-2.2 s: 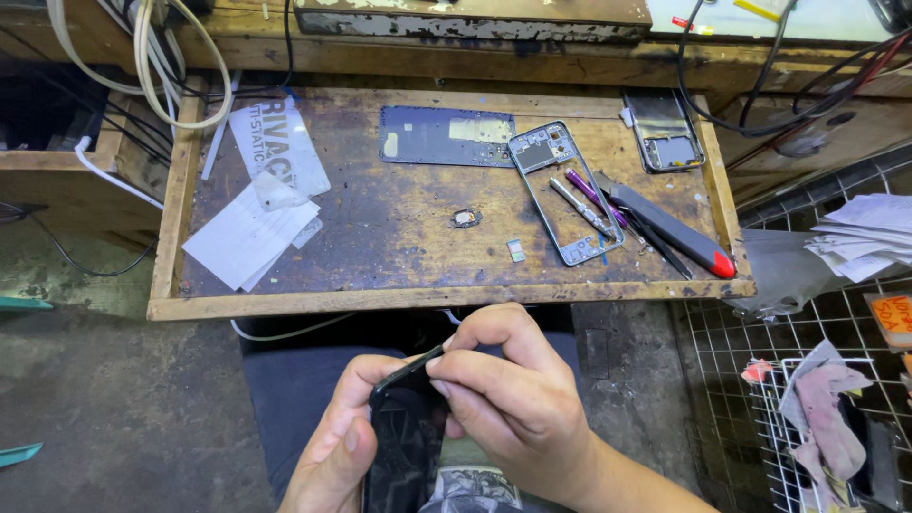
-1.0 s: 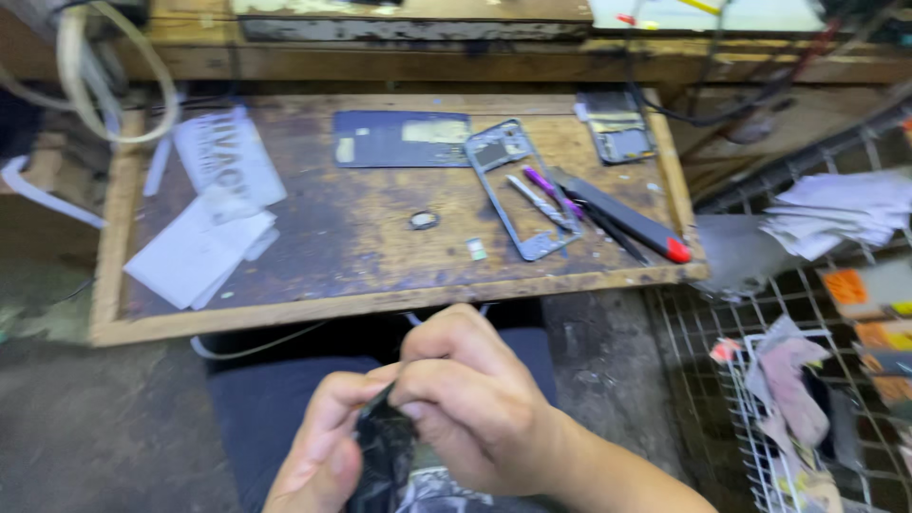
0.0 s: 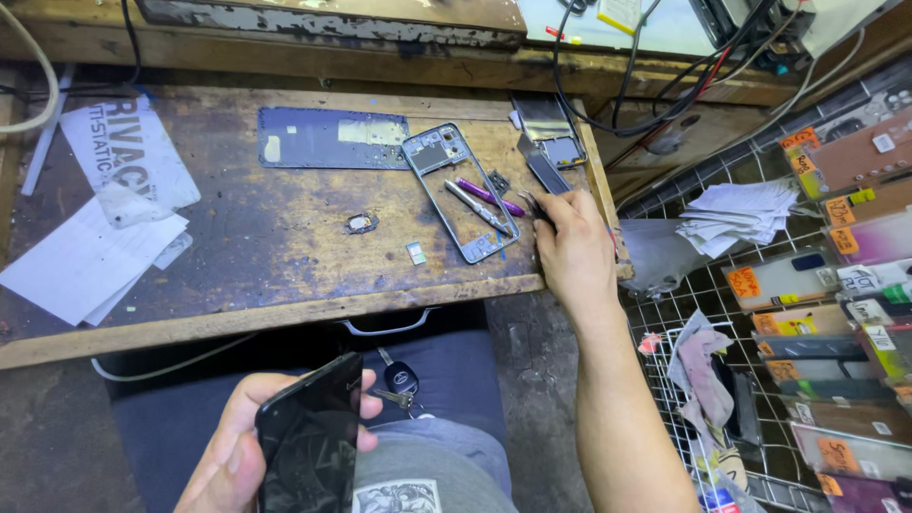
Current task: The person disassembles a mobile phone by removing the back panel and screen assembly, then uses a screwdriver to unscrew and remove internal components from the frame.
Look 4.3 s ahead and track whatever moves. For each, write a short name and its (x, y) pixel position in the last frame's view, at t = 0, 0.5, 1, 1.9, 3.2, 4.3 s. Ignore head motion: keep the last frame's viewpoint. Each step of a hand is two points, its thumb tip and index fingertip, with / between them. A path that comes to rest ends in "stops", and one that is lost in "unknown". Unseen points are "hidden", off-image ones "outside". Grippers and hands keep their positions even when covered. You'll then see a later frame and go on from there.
phone body with battery and circuit board: (309, 442) (306, 458) (297, 468) (290, 479) (303, 485) (305, 476)
black phone screen panel: (312, 445) (309, 460) (302, 470) (296, 481) (308, 486) (310, 478)
red and black utility knife: (559, 192) (547, 187) (433, 316) (417, 358) (458, 366) (478, 355)
left hand: (240, 436)/(323, 392) (230, 446)/(325, 398) (231, 429)/(324, 394) (241, 446)/(334, 401) (245, 465)/(341, 410) (244, 446)/(335, 406)
right hand: (540, 224)/(542, 202) (549, 207)/(559, 174) (440, 337)/(418, 256) (389, 408)/(318, 378) (434, 423)/(347, 413) (439, 396)/(386, 358)

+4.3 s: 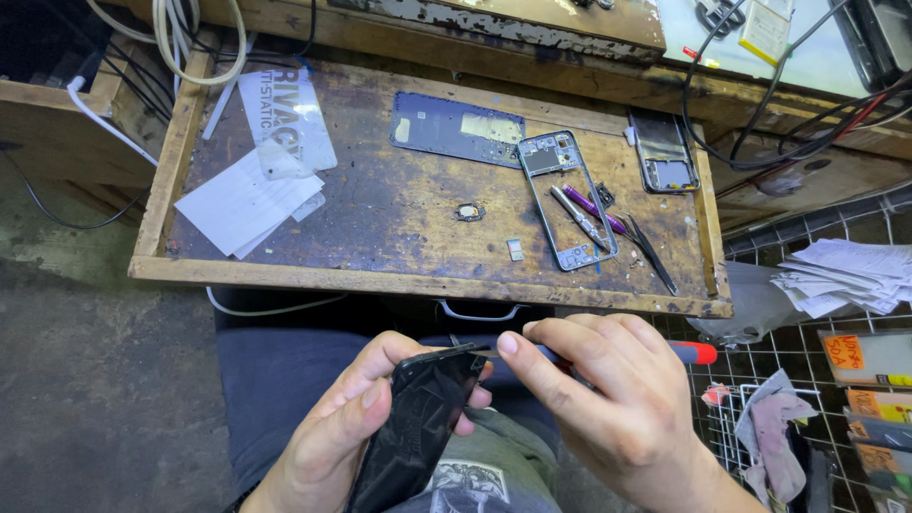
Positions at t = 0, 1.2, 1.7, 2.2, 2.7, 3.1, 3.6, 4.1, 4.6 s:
phone body with battery and circuit board: (415, 427) (398, 400) (404, 351) (404, 338) (406, 328) (405, 324) (372, 324) (365, 337) (357, 333)
black phone screen panel: (419, 430) (415, 404) (418, 343) (427, 335) (433, 326) (441, 323) (418, 354) (414, 351) (406, 346)
red and black utility knife: (598, 352) (646, 234) (640, 259) stops
left hand: (377, 386)/(440, 374) (386, 344)/(425, 321) (404, 291)/(408, 264) (410, 296)/(406, 257) (415, 303)/(411, 258) (409, 306)/(403, 258) (340, 271)/(393, 245) (328, 272)/(410, 269) (327, 288)/(395, 271)
right hand: (543, 385)/(510, 337) (635, 243)/(641, 192) (423, 384)/(452, 255) (424, 378)/(446, 252) (427, 381)/(462, 249) (421, 391)/(476, 248) (438, 400)/(466, 293) (435, 377)/(449, 292) (420, 369)/(429, 287)

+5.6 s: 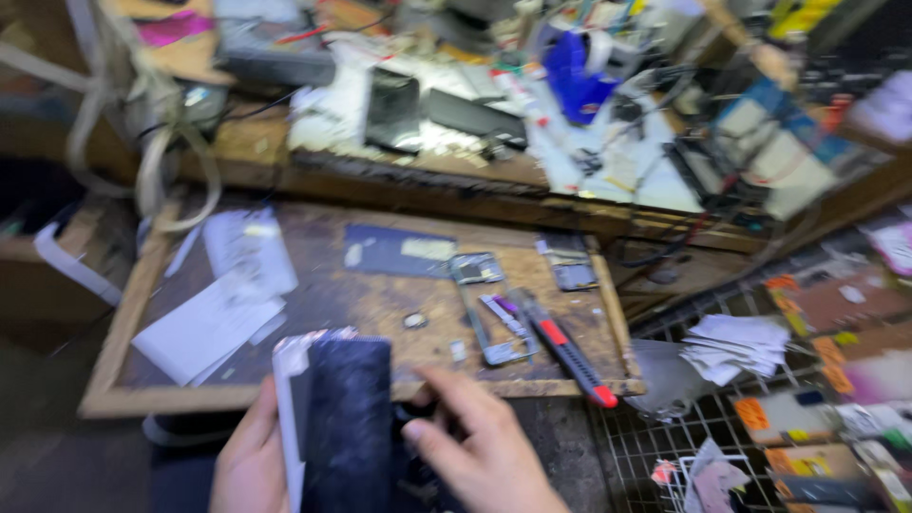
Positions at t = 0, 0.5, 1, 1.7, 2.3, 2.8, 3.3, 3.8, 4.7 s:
phone body with battery and circuit board: (295, 420) (321, 426) (366, 438) (381, 438) (385, 382) (384, 416) (382, 419) (384, 409) (392, 388)
black phone screen panel: (349, 425) (372, 435) (371, 437) (382, 438) hidden hidden hidden hidden hidden
left hand: (272, 376)/(338, 351) (294, 384)/(373, 371) (308, 390)/(385, 375) (341, 413)/(381, 378) (378, 408)/(372, 356) (366, 429)/(370, 371) (388, 425)/(380, 377) (395, 425)/(379, 364) (391, 442)/(374, 363)
right hand: (411, 432)/(420, 370) (411, 451)/(413, 378) (406, 443)/(411, 375) (410, 426)/(405, 392) (420, 438)/(413, 400) (478, 404)/(467, 379) (440, 425)/(428, 413) (434, 421)/(418, 408) (430, 407)/(421, 393)

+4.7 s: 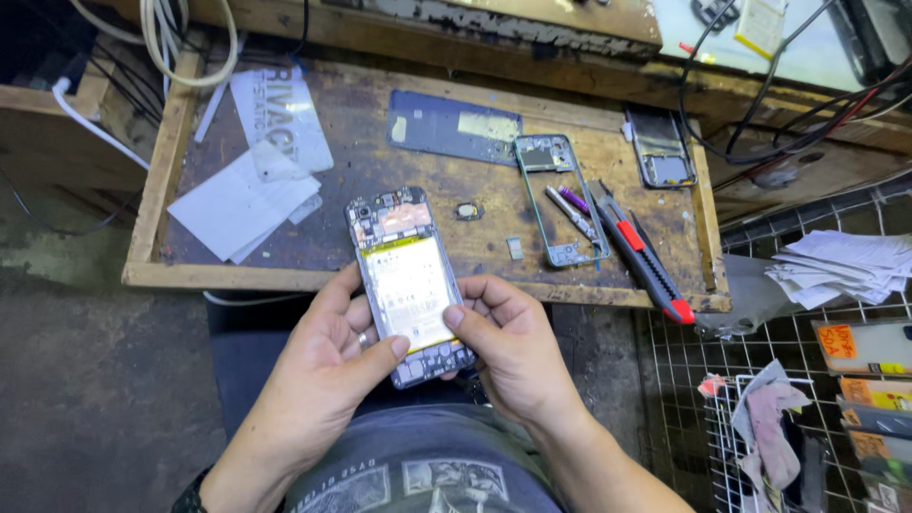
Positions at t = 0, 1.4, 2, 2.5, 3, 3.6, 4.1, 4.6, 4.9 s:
phone body with battery and circuit board: (409, 286) (412, 292) (422, 297) (425, 339) (437, 356) (438, 382) (438, 391) (435, 389) (429, 391)
left hand: (405, 344)/(388, 258) (420, 369)/(390, 267) (421, 374)/(394, 275) (413, 355)/(407, 303) (429, 376)/(427, 323) (422, 342)/(441, 331) (422, 346)/(425, 322) (430, 342)/(424, 313) (419, 333)/(418, 316)
right hand: (451, 310)/(442, 294) (453, 351)/(442, 309) (456, 360)/(448, 312) (468, 334)/(462, 296) (470, 322)/(463, 291) (458, 342)/(452, 305) (478, 336)/(459, 321) (481, 323)/(458, 321) (458, 331)/(449, 317)

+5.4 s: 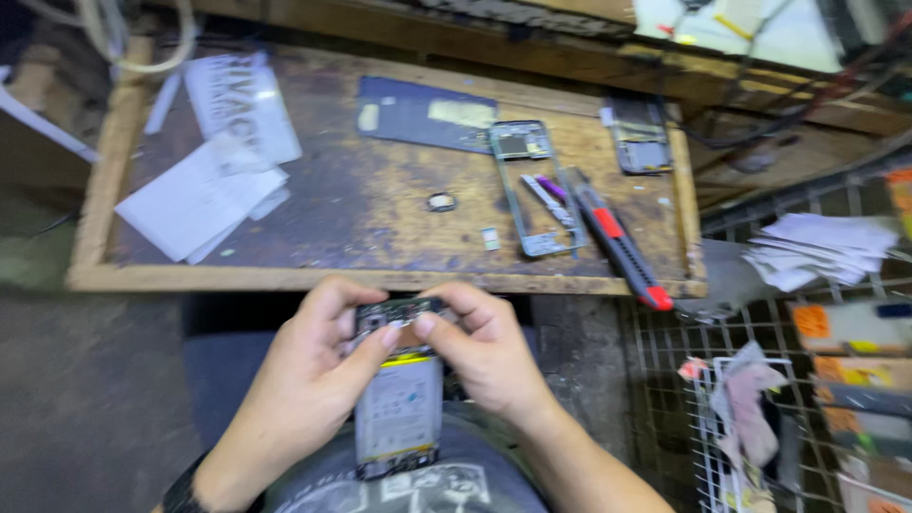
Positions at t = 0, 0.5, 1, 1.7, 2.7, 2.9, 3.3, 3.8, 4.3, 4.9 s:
phone body with battery and circuit board: (399, 388) (391, 383) (400, 358) (404, 220) (404, 228) (400, 223) (404, 212) (404, 228) (405, 236) (410, 240)
teal phone midframe: (534, 188) (534, 188) (530, 192) (487, 179) (442, 182) (429, 185) (385, 219) (386, 229) (392, 234) (390, 239)
left hand: (392, 336)/(386, 305) (377, 354)/(393, 316) (350, 310)/(426, 297) (347, 173)/(419, 156) (342, 185)/(408, 168) (344, 183)/(410, 173) (364, 195)/(388, 179) (373, 213)/(367, 159) (379, 215)/(371, 157) (392, 226)/(366, 153)
right hand: (420, 320)/(408, 307) (569, 238)/(585, 224) (573, 228)/(576, 213) (546, 248)/(560, 216) (471, 283)/(472, 231) (460, 285)/(458, 226) (424, 315)/(412, 247) (444, 323)/(421, 259) (452, 329)/(430, 267) (448, 337)/(425, 278)

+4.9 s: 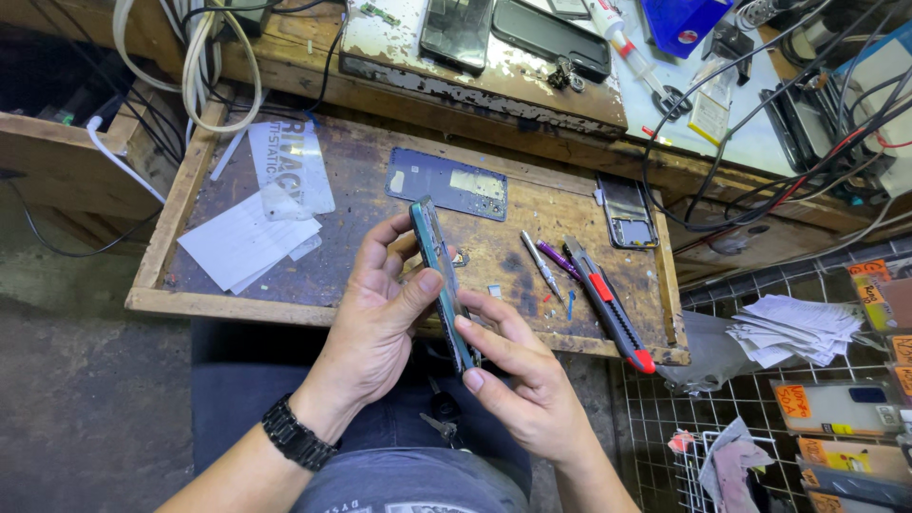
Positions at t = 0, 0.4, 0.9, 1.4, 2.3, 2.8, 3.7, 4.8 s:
phone body with battery and circuit board: (446, 291) (456, 293) (469, 327) (458, 421) (479, 512) outside (489, 474) (456, 469)
black phone screen panel: hidden hidden hidden hidden (479, 505) (442, 483) hidden (455, 461)
teal phone midframe: (443, 288) (449, 290) (463, 325) (456, 412) outside outside (492, 478) (458, 479)
left hand: (435, 277)/(417, 216) (441, 284)/(432, 221) (462, 304)/(476, 283) (470, 400)/(477, 380) outside/(440, 493) outside (479, 494)/(476, 466) (439, 485)/(440, 471)
right hand: (468, 379)/(456, 324) (442, 384)/(436, 330) (540, 263)/(521, 235) (495, 345)/(483, 335) outside/(494, 479) outside (502, 497)/(491, 465) (477, 483)/(468, 466)

